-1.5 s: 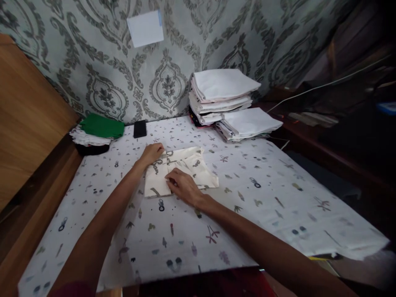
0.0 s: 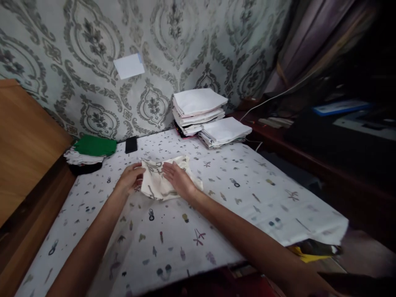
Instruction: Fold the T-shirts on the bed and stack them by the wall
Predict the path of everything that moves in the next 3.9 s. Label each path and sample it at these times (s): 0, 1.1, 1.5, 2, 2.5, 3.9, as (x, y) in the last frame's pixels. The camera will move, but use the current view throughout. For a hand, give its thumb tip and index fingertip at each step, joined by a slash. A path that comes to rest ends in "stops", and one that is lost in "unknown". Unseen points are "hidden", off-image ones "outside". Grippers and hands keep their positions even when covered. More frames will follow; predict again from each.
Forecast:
cream printed T-shirt: (168, 178) (183, 174) (183, 175) stops
left hand: (148, 168)/(146, 164) (191, 172)/(185, 162) (186, 174)/(184, 164) (178, 169)/(173, 160) (177, 198)/(172, 180) (167, 197)/(167, 199)
right hand: (173, 160)/(164, 164) (193, 150)/(188, 151) (174, 158)/(171, 158) (174, 160)/(172, 157) (178, 160)/(176, 154) (176, 161)/(177, 156)

